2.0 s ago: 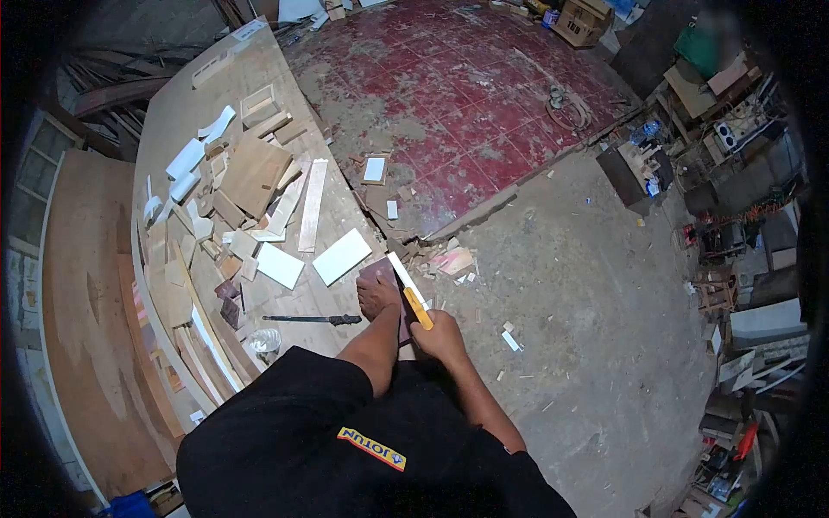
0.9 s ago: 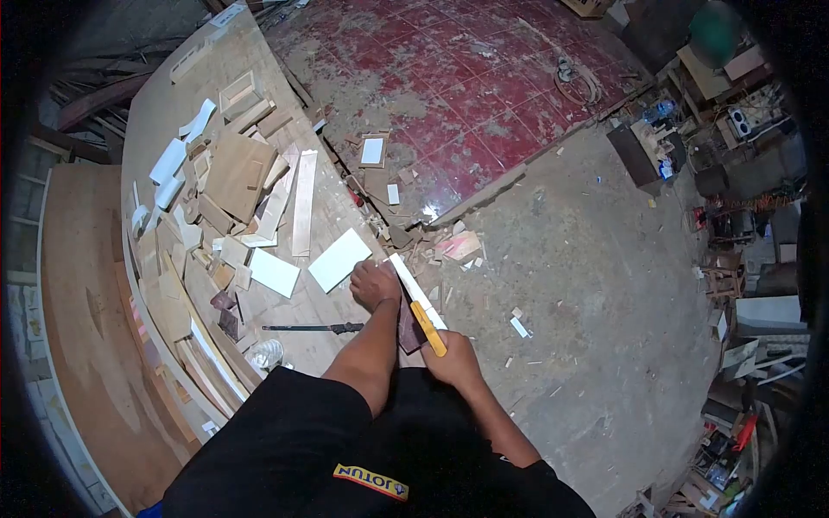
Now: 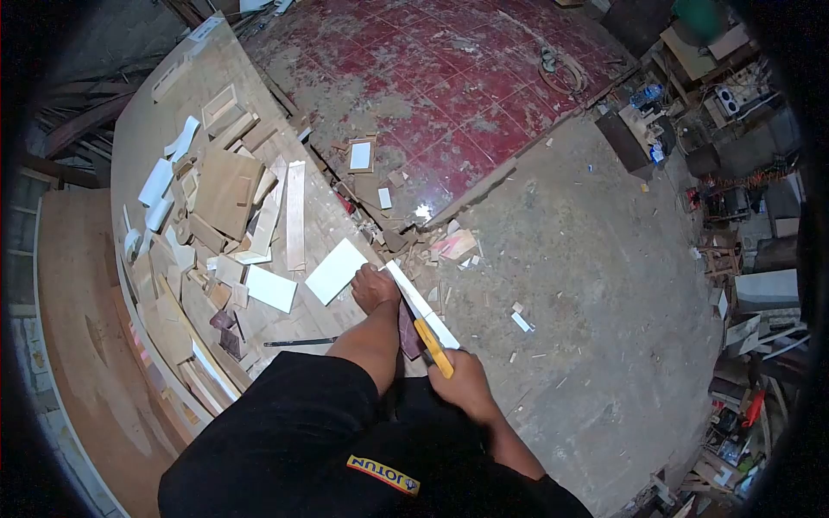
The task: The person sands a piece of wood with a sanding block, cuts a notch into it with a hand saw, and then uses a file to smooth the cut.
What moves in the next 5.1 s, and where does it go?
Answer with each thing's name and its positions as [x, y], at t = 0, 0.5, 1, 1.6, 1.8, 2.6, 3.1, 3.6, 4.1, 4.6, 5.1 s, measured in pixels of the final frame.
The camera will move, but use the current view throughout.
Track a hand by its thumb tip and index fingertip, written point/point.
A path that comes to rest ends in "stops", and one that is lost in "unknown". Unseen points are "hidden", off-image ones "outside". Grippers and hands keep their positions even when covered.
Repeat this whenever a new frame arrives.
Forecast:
hand saw with yellow handle: [429, 342] [426, 334] [420, 322] [430, 339] [427, 334] [426, 333] [424, 339] [454, 337] [438, 351] [442, 338] [442, 345]
right hand: [433, 366]/[441, 365] [432, 353]/[438, 352] [427, 341]/[429, 338] [436, 360]/[442, 361] [433, 355]/[439, 357] [433, 353]/[440, 354] [429, 358]/[435, 357] [466, 362]/[470, 364] [444, 377]/[448, 370] [450, 362]/[454, 359] [451, 368]/[458, 372]

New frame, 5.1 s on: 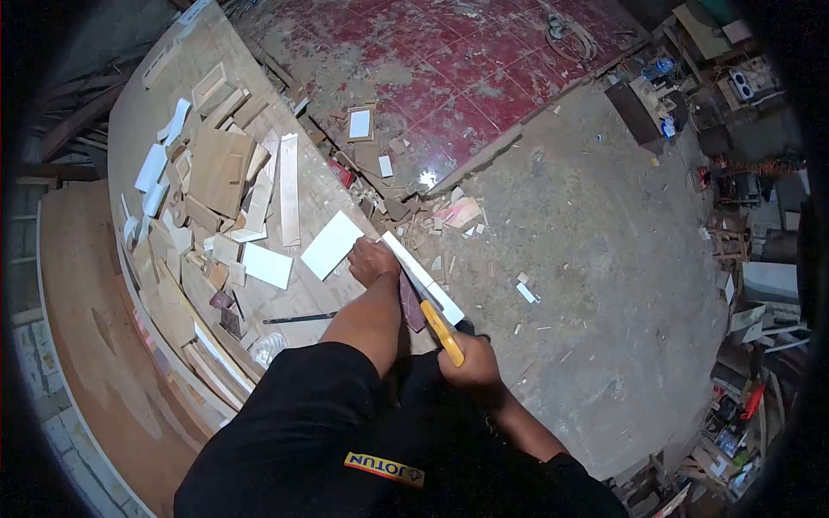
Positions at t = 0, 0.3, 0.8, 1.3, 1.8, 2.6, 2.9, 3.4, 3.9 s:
hand saw with yellow handle: [437, 325] [447, 336] [455, 341] [455, 337] [440, 331] [417, 322] [434, 352] [425, 336] [424, 327]
right hand: [446, 350]/[453, 354] [455, 358]/[461, 358] [461, 361]/[463, 357] [461, 361]/[464, 358] [444, 356]/[449, 355] [423, 346]/[430, 347] [438, 377]/[444, 373] [429, 361]/[436, 360] [428, 350]/[434, 349]

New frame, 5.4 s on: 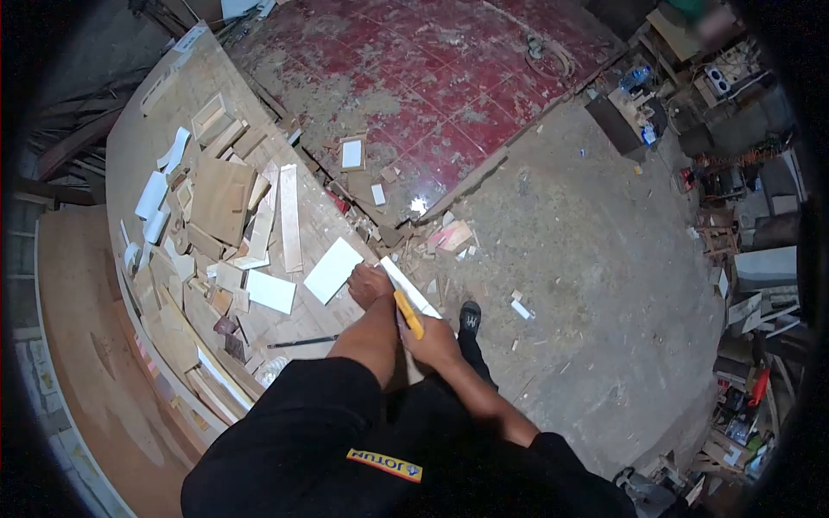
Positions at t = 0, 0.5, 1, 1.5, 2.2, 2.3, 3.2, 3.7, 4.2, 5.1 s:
hand saw with yellow handle: [407, 311] [412, 320] [418, 320] [426, 330] [418, 317] [412, 311] [437, 352] [443, 359] [446, 364] [423, 328]
right hand: [407, 330]/[415, 326] [418, 338]/[424, 335] [422, 337]/[426, 332] [432, 350]/[435, 346] [423, 336]/[430, 336] [415, 329]/[422, 329] [438, 372]/[443, 367] [446, 379]/[451, 376] [451, 385]/[456, 384] [425, 347]/[431, 347]

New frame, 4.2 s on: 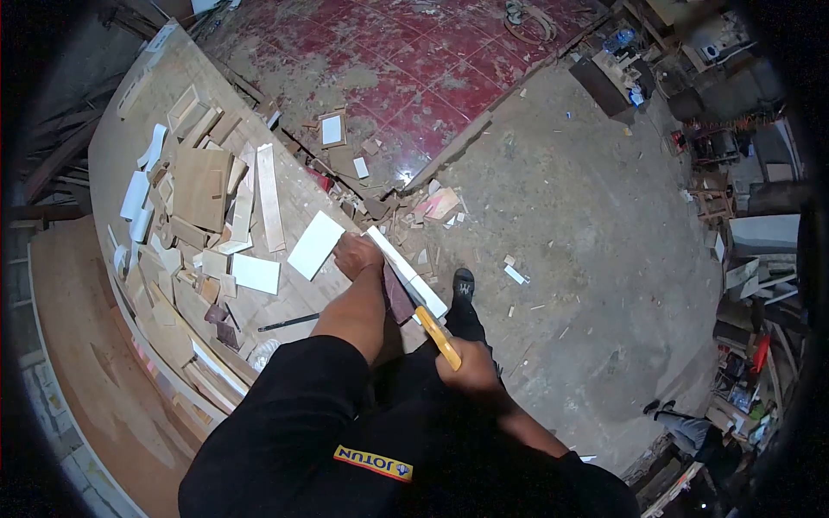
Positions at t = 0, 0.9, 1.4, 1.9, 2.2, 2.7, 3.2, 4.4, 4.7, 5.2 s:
hand saw with yellow handle: [433, 330] [407, 295] [408, 295] [418, 296] [417, 294] [414, 304] [415, 302] [433, 318] [425, 301] [434, 316]
right hand: [439, 353]/[445, 352] [411, 315]/[418, 314] [415, 316]/[422, 313] [423, 318]/[430, 314] [422, 316]/[427, 312] [421, 327]/[428, 322] [418, 321]/[423, 316] [442, 340]/[446, 335] [433, 320]/[437, 320] [442, 342]/[446, 338]

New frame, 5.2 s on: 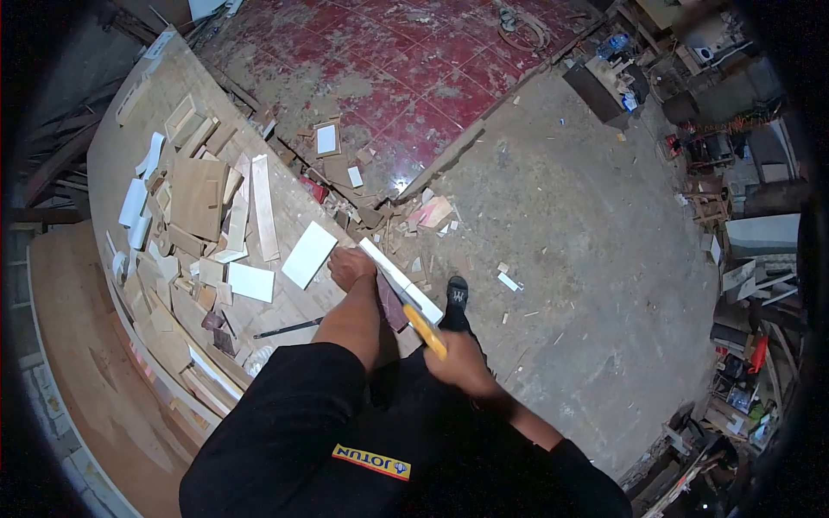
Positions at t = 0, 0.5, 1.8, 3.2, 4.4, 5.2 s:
hand saw with yellow handle: [421, 325] [428, 329] [400, 305] [414, 316] [436, 338] [397, 293]
right hand: [429, 350]/[434, 346] [435, 350]/[438, 344] [407, 325]/[413, 323] [421, 338]/[427, 334] [443, 362]/[446, 357] [403, 308]/[408, 306]

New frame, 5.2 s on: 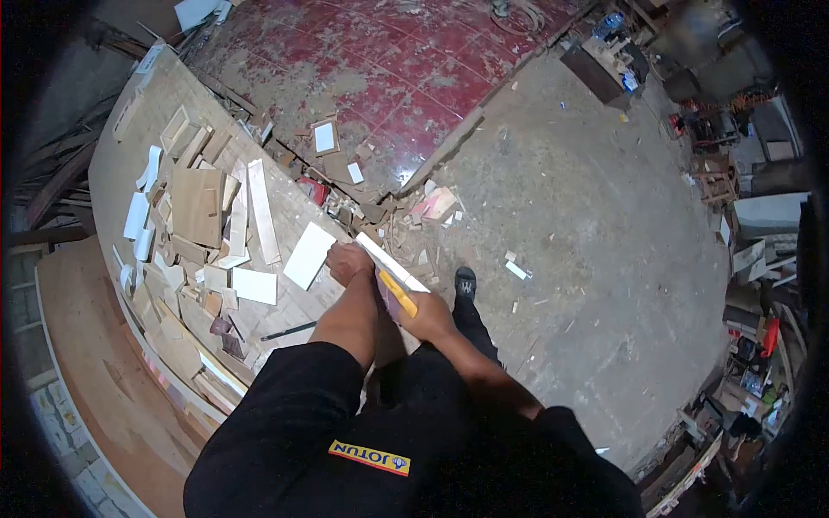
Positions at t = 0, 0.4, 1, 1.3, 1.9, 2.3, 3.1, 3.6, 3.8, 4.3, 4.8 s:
hand saw with yellow handle: [395, 290] [425, 324] [410, 307] [418, 315] [420, 330] [420, 330] [414, 328] [432, 347] [416, 327] [436, 356] [440, 357]
maroon sanding block: [385, 293] [387, 290] [382, 288] [380, 293] [384, 299] [394, 301] stops
white wood piece: [395, 267] [399, 272] [394, 268] [399, 275] [401, 285] [403, 284] [407, 288] stops
left hand: [347, 245]/[344, 249] [345, 244]/[342, 247] [343, 246]/[338, 248] [350, 274]/[330, 275] [372, 287]/[345, 291] [364, 266]/[350, 267] [354, 267]/[351, 270] stops
right hand: [402, 306]/[408, 303] [433, 347]/[438, 346] [418, 330]/[425, 325] [427, 337]/[433, 331] [428, 351]/[437, 348] [426, 351]/[433, 349] [419, 348]/[428, 346] [437, 370]/[442, 366] [422, 347]/[427, 342] [444, 377]/[448, 369] [447, 381]/[449, 372]

